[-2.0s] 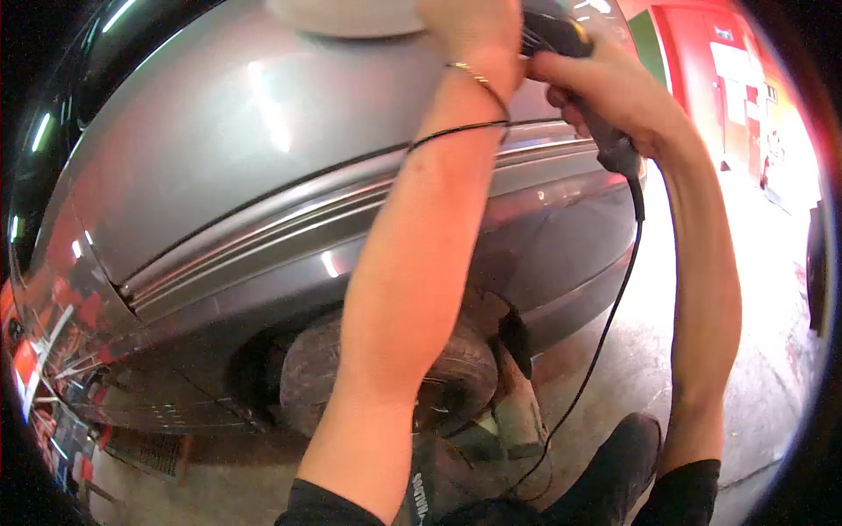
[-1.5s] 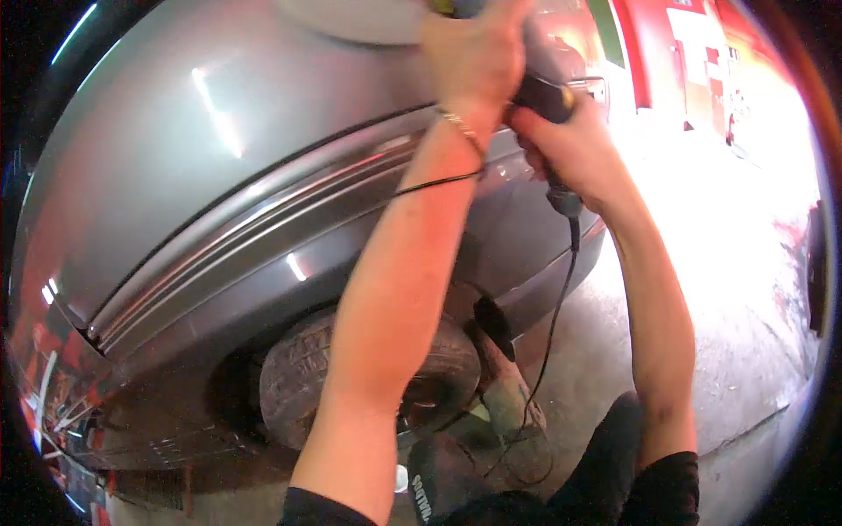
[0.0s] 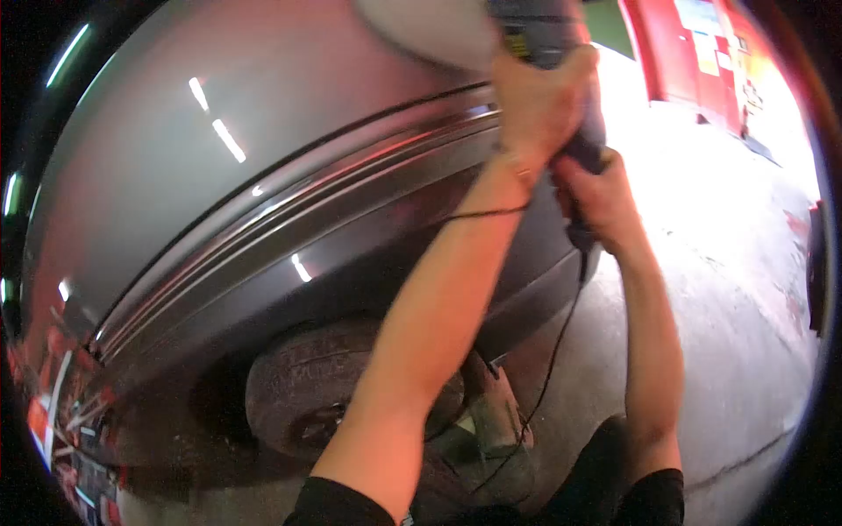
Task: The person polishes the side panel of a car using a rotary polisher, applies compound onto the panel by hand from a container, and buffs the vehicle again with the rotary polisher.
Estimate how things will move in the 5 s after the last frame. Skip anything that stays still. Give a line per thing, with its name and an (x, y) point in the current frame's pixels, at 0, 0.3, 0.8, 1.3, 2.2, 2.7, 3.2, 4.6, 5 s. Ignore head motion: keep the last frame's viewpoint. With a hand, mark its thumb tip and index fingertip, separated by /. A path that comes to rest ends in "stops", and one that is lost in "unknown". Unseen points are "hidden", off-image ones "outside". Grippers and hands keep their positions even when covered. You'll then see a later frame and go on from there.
rotary polisher with white pad: (537, 33) (586, 74) (280, 283) (348, 300) (170, 326) (128, 229) (328, 128) (59, 314) (82, 187)
left hand: (592, 54)/(576, 46) (613, 113)/(572, 97) (319, 331)/(332, 297) (360, 363)/(355, 312) (182, 373)/(232, 324) (142, 262)/(203, 230) (380, 170)/(405, 158) (60, 323)/(87, 281) (86, 189)/(155, 148)
right hand: (551, 158)/(558, 168) (573, 186)/(570, 203) (362, 389)/(375, 352) (372, 407)/(390, 377) (277, 416)/(297, 382) (247, 351)/(281, 304) (423, 291)/(439, 245) (139, 358)/(149, 311) (203, 261)/(226, 203)

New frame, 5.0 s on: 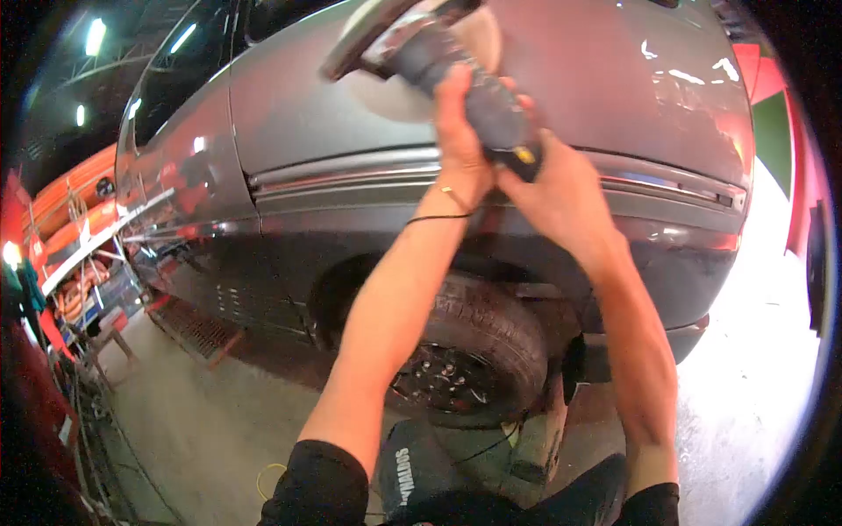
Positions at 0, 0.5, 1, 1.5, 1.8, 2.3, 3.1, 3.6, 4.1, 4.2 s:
rotary polisher with white pad: (428, 59) (569, 97) (382, 73) (457, 22) (633, 36) (763, 149) (644, 130) (655, 185) (745, 241) (728, 248)
left hand: (444, 65)/(504, 83) (594, 145)/(594, 137) (394, 79)/(440, 81) (460, 19)/(509, 41) (636, 38)/(653, 71) (777, 183)/(764, 179) (661, 153)/(660, 167) (676, 210)/(672, 218) (761, 288)/(737, 244) (748, 292)/(721, 247)
right hand: (507, 173)/(531, 149) (546, 222)/(562, 208) (445, 172)/(472, 155) (511, 133)/(531, 131) (648, 151)/(648, 149) (742, 245)/(735, 238) (657, 246)/(670, 228) (670, 296)/(680, 273) (705, 321)/(708, 324) (696, 328)/(700, 321)

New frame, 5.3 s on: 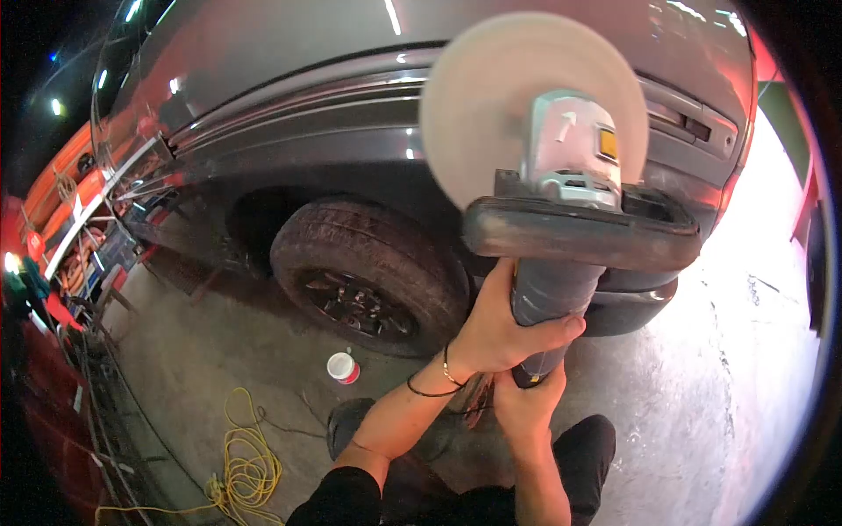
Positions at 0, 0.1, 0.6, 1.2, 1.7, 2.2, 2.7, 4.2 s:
rotary polisher with white pad: (563, 243) (518, 225) (360, 191) (714, 273) hidden outside outside (277, 65)
left hand: (572, 322)/(558, 264) (544, 304)/(536, 253) (377, 235)/(427, 203) (717, 347)/(703, 284) unknown
right hand: (494, 356)/(534, 325) (483, 349)/(523, 315) (439, 319)/(475, 279) (634, 371)/(644, 361) (769, 203)/(762, 228) (400, 34)/(444, 3) (600, 96)/(624, 67) (385, 168)/(414, 120)

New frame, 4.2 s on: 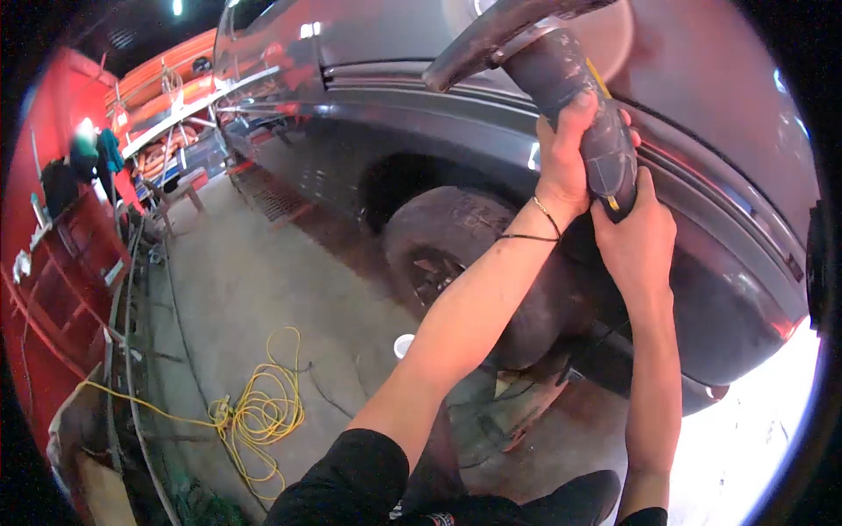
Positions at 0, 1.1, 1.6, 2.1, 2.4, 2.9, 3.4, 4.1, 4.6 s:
rotary polisher with white pad: (546, 63) (690, 151) (473, 90) (319, 67) (283, 7) outside (596, 73) (741, 205) (563, 139)
left hand: (570, 87)/(612, 108) (677, 207)/(685, 162) (445, 120)/(467, 105) (316, 78)/(352, 71) (293, 5)/(330, 0) outside (591, 124)/(600, 102) (719, 285)/(725, 278) (545, 203)/(577, 207)
right hand: (601, 203)/(633, 174) (628, 264)/(649, 259) (464, 191)/(486, 172) (355, 127)/(378, 107) (318, 55)/(346, 47) (436, 61)/(475, 57) (533, 197)/(532, 209) (637, 309)/(633, 323) (514, 284)/(553, 268)

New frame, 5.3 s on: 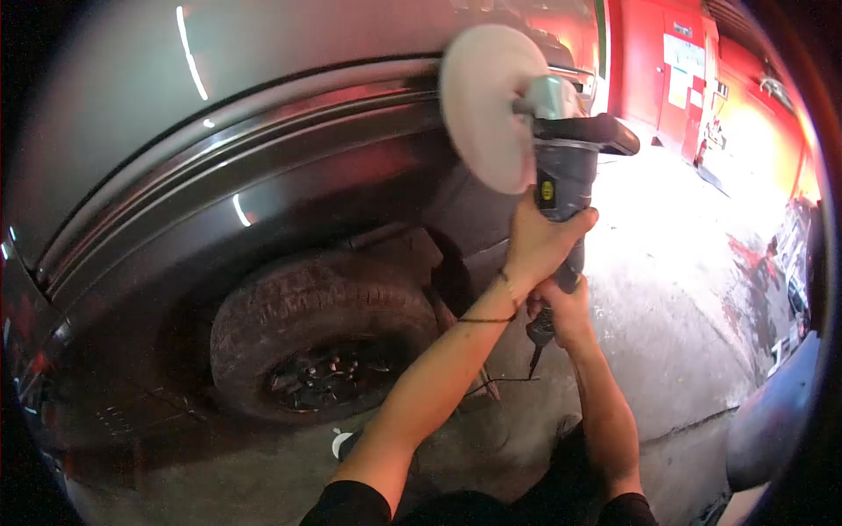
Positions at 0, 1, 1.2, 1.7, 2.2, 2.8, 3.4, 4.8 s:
rotary polisher with white pad: (562, 160) (259, 224) (365, 187) (577, 120) (647, 53) outside (607, 65) hidden
left hand: (592, 213)/(571, 196) (332, 280)/(330, 240) (423, 243)/(416, 226) (609, 173)/(594, 168) (677, 91)/(660, 86) (671, 7)/(657, 9) (630, 99)/(608, 94) (633, 89)/(617, 75)
right hand: (539, 276)/(537, 288) (362, 352)/(365, 302) (404, 330)/(409, 292) (545, 240)/(545, 237) (639, 148)/(635, 154) (658, 37)/(653, 43) (625, 168)/(607, 147) (579, 113)/(571, 109)

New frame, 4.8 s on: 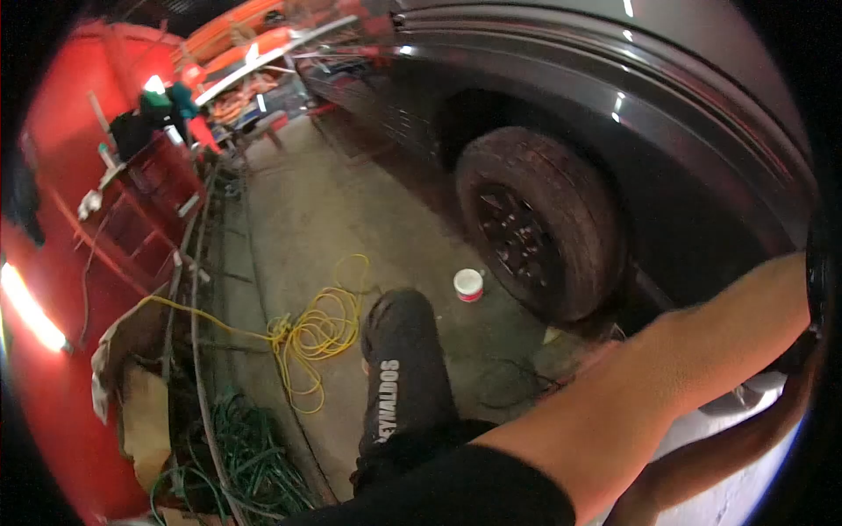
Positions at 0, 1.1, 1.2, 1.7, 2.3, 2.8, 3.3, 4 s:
rotary polisher with white pad: hidden outside outside outside (496, 17) (394, 63) (371, 147) (377, 171)

